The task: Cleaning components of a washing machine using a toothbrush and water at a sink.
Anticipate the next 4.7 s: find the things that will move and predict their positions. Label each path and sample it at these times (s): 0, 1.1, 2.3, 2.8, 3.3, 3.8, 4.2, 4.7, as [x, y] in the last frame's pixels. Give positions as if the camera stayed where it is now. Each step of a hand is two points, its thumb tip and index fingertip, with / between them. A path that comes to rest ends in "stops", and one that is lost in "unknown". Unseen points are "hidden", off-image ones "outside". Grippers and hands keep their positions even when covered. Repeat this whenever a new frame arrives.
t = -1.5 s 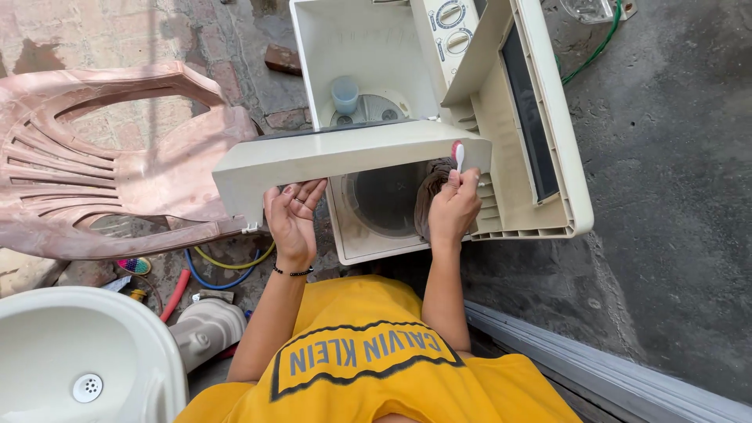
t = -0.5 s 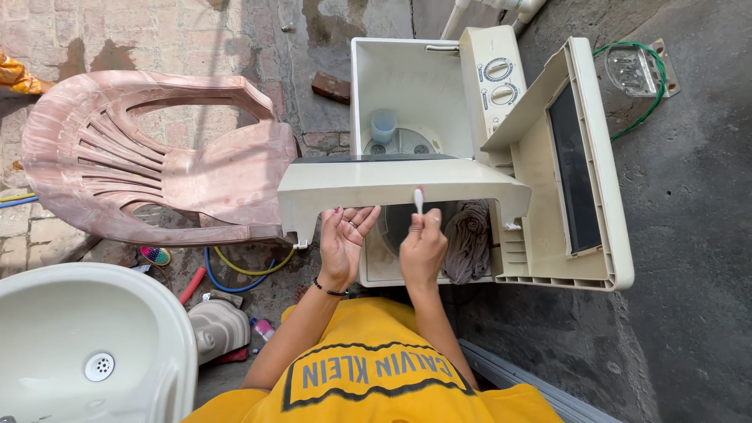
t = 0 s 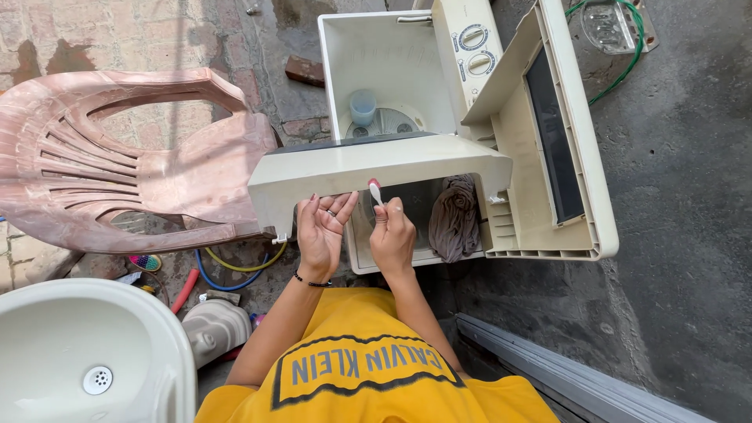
cream washing machine lid with dark window: [378, 165] [332, 176] [323, 174] [323, 174] [323, 174] [323, 174] [323, 174] hidden
red and white toothbrush: [380, 201] [384, 246] [381, 202] [301, 248] [104, 338] [113, 376] [134, 381] [140, 364]
left hand: [314, 196]/[324, 201] [277, 220]/[284, 206] [291, 214]/[299, 209] [227, 275]/[238, 261] [67, 422]/outside outside outside outside
right hand: [393, 201]/[399, 211] [380, 246]/[384, 252] [375, 197]/[374, 185] [293, 246]/[284, 237] [100, 338]/[84, 343] [104, 381]/[104, 384] [120, 387]/[118, 396] [126, 370]/[125, 378]

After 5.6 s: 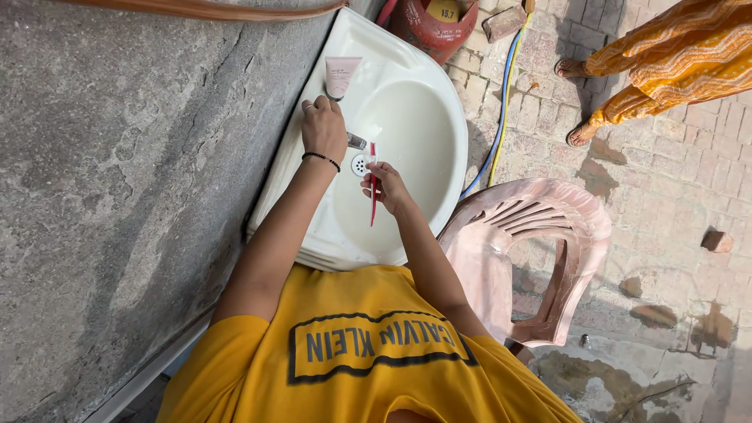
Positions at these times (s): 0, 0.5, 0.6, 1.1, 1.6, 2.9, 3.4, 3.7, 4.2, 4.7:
red and white toothbrush: [374, 183] [376, 188] [376, 189] [378, 193] [373, 197] [386, 190] [391, 190] [385, 198] [389, 205] [394, 196]
chrome tap knob: [320, 119] [315, 110] [315, 112] [324, 134] stops
left hand: [332, 116]/[327, 110] [331, 134]/[328, 110] [328, 132]/[334, 108] [365, 171]/[350, 169] [377, 167]/[383, 162] [385, 160]/[391, 156] [381, 161]/[389, 155] [380, 168]/[377, 161] [370, 163]/[379, 162] [383, 170]/[382, 165]
right hand: [371, 161]/[366, 165] [370, 162]/[364, 175] [369, 163]/[360, 174] [369, 166]/[362, 180] [379, 175]/[376, 173] [383, 102]/[374, 91] [385, 145]/[372, 148] [379, 162]/[373, 163] [378, 151]/[366, 156] [368, 140]/[353, 140]

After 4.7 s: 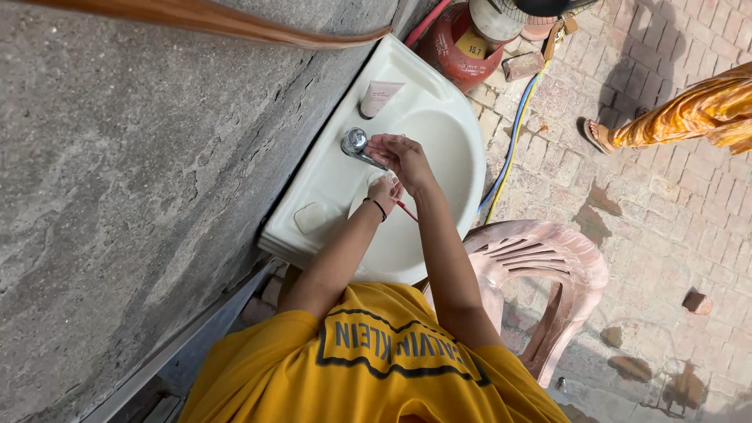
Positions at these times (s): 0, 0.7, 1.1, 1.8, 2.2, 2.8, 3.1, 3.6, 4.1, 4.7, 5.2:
red and white toothbrush: [399, 203] [391, 209] [394, 216] [398, 229] [402, 226] [400, 246] [401, 255] [405, 258] hidden hidden [387, 174]
thin pale soap bar: [310, 217] [310, 217] [310, 217] [310, 217] [310, 217] [312, 152] [309, 151] [323, 124] [332, 112] [325, 127] [325, 127]
left hand: [391, 178]/[391, 173] [382, 173]/[386, 178] [392, 178]/[393, 187] [411, 191]/[410, 182] [412, 197]/[407, 191] [405, 192]/[401, 182] [403, 193]/[402, 184] [406, 192]/[402, 183] [405, 191]/[403, 181] [396, 169]/[397, 168] [377, 153]/[375, 144]
right hand: [389, 140]/[375, 140] [388, 139]/[384, 137] [323, 171]/[320, 134] [370, 180]/[358, 167] [353, 180]/[326, 162] [316, 172]/[305, 136] [309, 170]/[297, 144] [318, 141]/[316, 115] [315, 138]/[328, 101] [386, 120]/[378, 119] [381, 126]/[374, 129]

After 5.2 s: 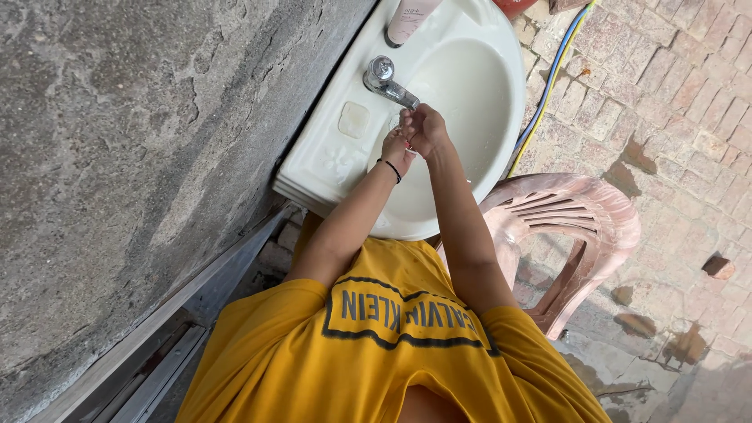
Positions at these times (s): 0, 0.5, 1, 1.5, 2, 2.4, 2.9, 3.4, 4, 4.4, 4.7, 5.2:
red and white toothbrush: [419, 156] [450, 163] [443, 157] [446, 153] [431, 148] [437, 146] [449, 154] [423, 150] [432, 144] [420, 132] [425, 163] [417, 162]
thin pale soap bar: [354, 119] [354, 119] [354, 119] [354, 119] [339, 117] [306, 144] [339, 146] stops
left hand: [410, 134]/[410, 123] [405, 120]/[412, 119] [419, 121]/[418, 113] [415, 121]/[424, 114] [376, 126]/[404, 110] [396, 125]/[415, 111] [415, 125]/[434, 116] [406, 114]/[406, 113] [410, 106]/[423, 107] [419, 129]/[416, 121] [421, 124]/[426, 129] [424, 123]/[428, 128]
right hand: [416, 106]/[410, 109] [396, 131]/[389, 136] [424, 108]/[418, 107] [339, 157]/[331, 131] [354, 146]/[344, 114] [344, 144]/[320, 123] [388, 127]/[387, 119] [415, 95]/[410, 95] [423, 131]/[431, 118] [419, 123]/[423, 125] [410, 118]/[412, 119] [434, 96]/[431, 95]

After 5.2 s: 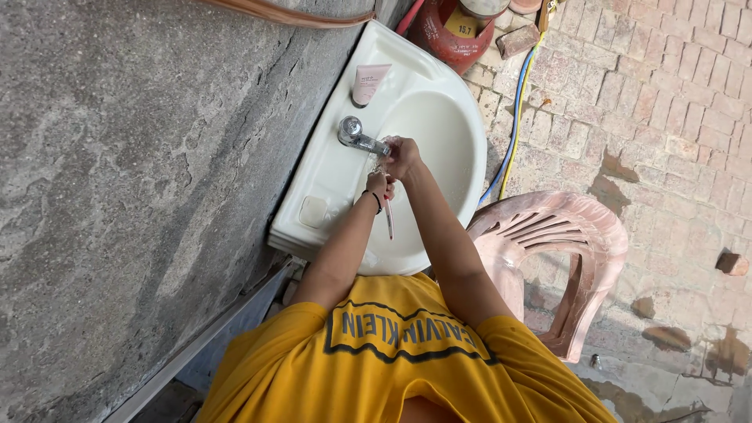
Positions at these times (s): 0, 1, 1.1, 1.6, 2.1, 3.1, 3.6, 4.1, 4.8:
red and white toothbrush: [387, 202] [397, 188] [396, 192] [386, 195] [401, 290] outside outside outside outside
chrome tap knob: [350, 127] [351, 129] [352, 128] [341, 124] [328, 137] [358, 190] stops
left hand: [387, 166]/[391, 169] [397, 164]/[394, 159] [395, 161]/[395, 159] [384, 153]/[387, 165] [351, 155]/[359, 167] [452, 352]/[447, 349] [458, 411]/[457, 394] [461, 419]/[449, 388] [464, 398]/[443, 381]
right hand: [391, 140]/[388, 140] [340, 125]/[360, 119] [336, 119]/[366, 126] [324, 124]/[351, 126] [307, 140]/[331, 143] outside outside outside outside

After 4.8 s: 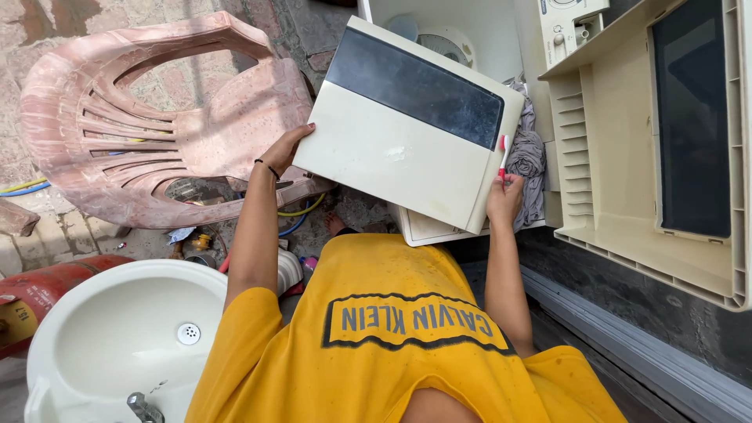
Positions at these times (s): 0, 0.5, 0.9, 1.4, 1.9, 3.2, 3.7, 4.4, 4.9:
cream washing machine lid with dark window: [408, 123] [390, 117] [387, 121] [388, 120] [388, 119] [400, 116] [414, 121] [417, 116] [413, 113]
red and white toothbrush: [502, 173] [509, 160] [324, 186] [335, 191] [331, 184] [343, 192] [345, 184] [343, 181] [497, 211]
left hand: [313, 127]/[315, 136] [263, 135]/[299, 115] [268, 142]/[300, 120] [277, 145]/[308, 127] [282, 141]/[312, 126] [297, 138]/[325, 129] [299, 138]/[323, 130] [296, 135]/[318, 134] [283, 113]/[301, 106]
right hand: [498, 177]/[506, 178] [503, 167]/[512, 168] [327, 194]/[328, 188] [335, 197]/[337, 192] [335, 191]/[339, 186] [349, 196]/[351, 196] [348, 188]/[350, 187] [349, 187]/[348, 183] [486, 212]/[496, 213]

